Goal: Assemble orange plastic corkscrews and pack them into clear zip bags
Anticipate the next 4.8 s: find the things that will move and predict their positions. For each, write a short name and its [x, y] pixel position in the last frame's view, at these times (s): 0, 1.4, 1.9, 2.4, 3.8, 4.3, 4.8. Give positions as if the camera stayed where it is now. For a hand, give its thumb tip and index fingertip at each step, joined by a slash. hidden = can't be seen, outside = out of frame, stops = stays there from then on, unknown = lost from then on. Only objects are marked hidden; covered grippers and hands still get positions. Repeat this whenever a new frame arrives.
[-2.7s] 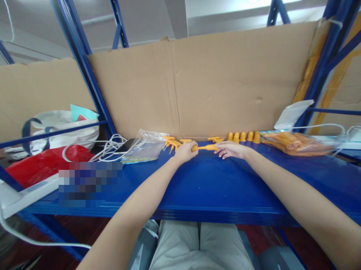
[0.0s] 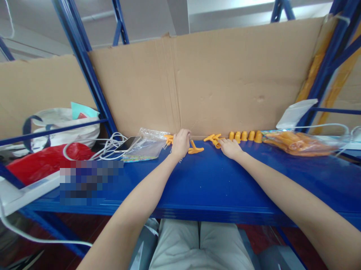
orange plastic corkscrew sleeve: hidden hidden hidden hidden hidden [258, 136] [243, 138]
left hand: [187, 134]/[191, 134] [193, 150]/[196, 148] [193, 150]/[194, 147] [195, 150]/[196, 145] [201, 155]/[202, 153] stops
right hand: [222, 144]/[217, 140] [222, 144]/[218, 140] [222, 144]/[218, 141] [222, 144]/[218, 140] [232, 136]/[231, 135] [254, 135]/[254, 133] [239, 139]/[236, 132]

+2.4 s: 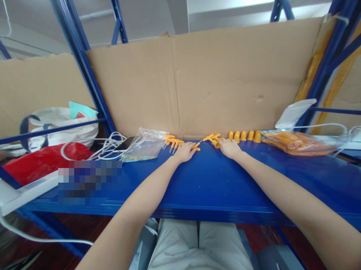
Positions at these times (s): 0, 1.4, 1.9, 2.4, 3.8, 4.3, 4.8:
orange plastic corkscrew sleeve: hidden hidden [257, 135] [242, 138] [246, 150] [241, 150] [234, 149]
left hand: [194, 149]/[195, 145] [200, 155]/[202, 153] [200, 155]/[202, 152] [201, 155]/[202, 153] [201, 155]/[202, 153] [201, 155]/[202, 153] [200, 150]/[197, 151]
right hand: [221, 144]/[217, 140] [231, 136]/[230, 134] [253, 135]/[253, 133] [239, 139]/[235, 132] [237, 146]/[240, 145] [233, 151]/[239, 153] [229, 152]/[231, 150]

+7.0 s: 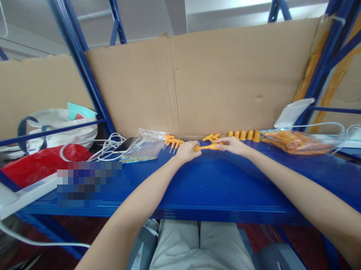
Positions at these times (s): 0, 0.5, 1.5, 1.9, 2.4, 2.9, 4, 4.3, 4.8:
right hand: [215, 146]/[212, 144] [217, 147]/[218, 146] [216, 138]/[219, 150] [216, 141]/[215, 146] [215, 140]/[221, 149] [216, 139]/[221, 147] [213, 142]/[218, 149] stops

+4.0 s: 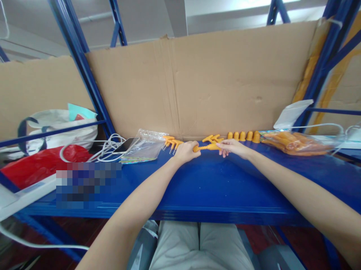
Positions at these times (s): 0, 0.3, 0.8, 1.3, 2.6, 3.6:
orange T-handle corkscrew: [197, 149] [198, 148] [198, 148] [198, 148] [212, 133] [201, 141]
orange plastic corkscrew sleeve: [213, 147] [214, 147] [214, 147] [214, 147] [227, 133] [210, 146]
left hand: [197, 151]/[198, 147] [198, 150]/[198, 146] [197, 150]/[198, 146] [198, 151]/[198, 146] [191, 146]/[192, 136] [189, 152]/[188, 149]
right hand: [213, 143]/[218, 150] [214, 140]/[218, 152] [215, 140]/[219, 151] [214, 140]/[219, 151] [228, 127]/[231, 134] [209, 149]/[212, 144]

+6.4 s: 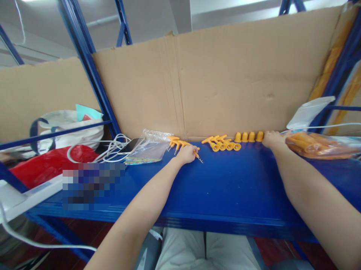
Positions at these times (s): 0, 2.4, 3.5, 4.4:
left hand: [192, 153]/[197, 153] [192, 154]/[199, 152] [200, 150]/[199, 152] [202, 150]/[202, 151]

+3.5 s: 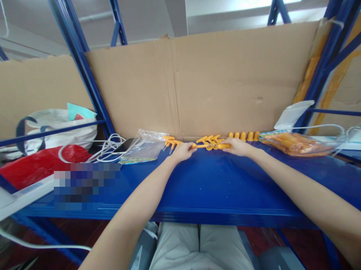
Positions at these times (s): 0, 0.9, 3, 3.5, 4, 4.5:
orange plastic corkscrew sleeve: [223, 146] [222, 146] [214, 146] stops
right hand: [223, 149]/[217, 146] [221, 149]/[216, 146] [216, 138]/[218, 150] [215, 142]/[214, 147] [214, 146]/[214, 147] [214, 140]/[216, 151]

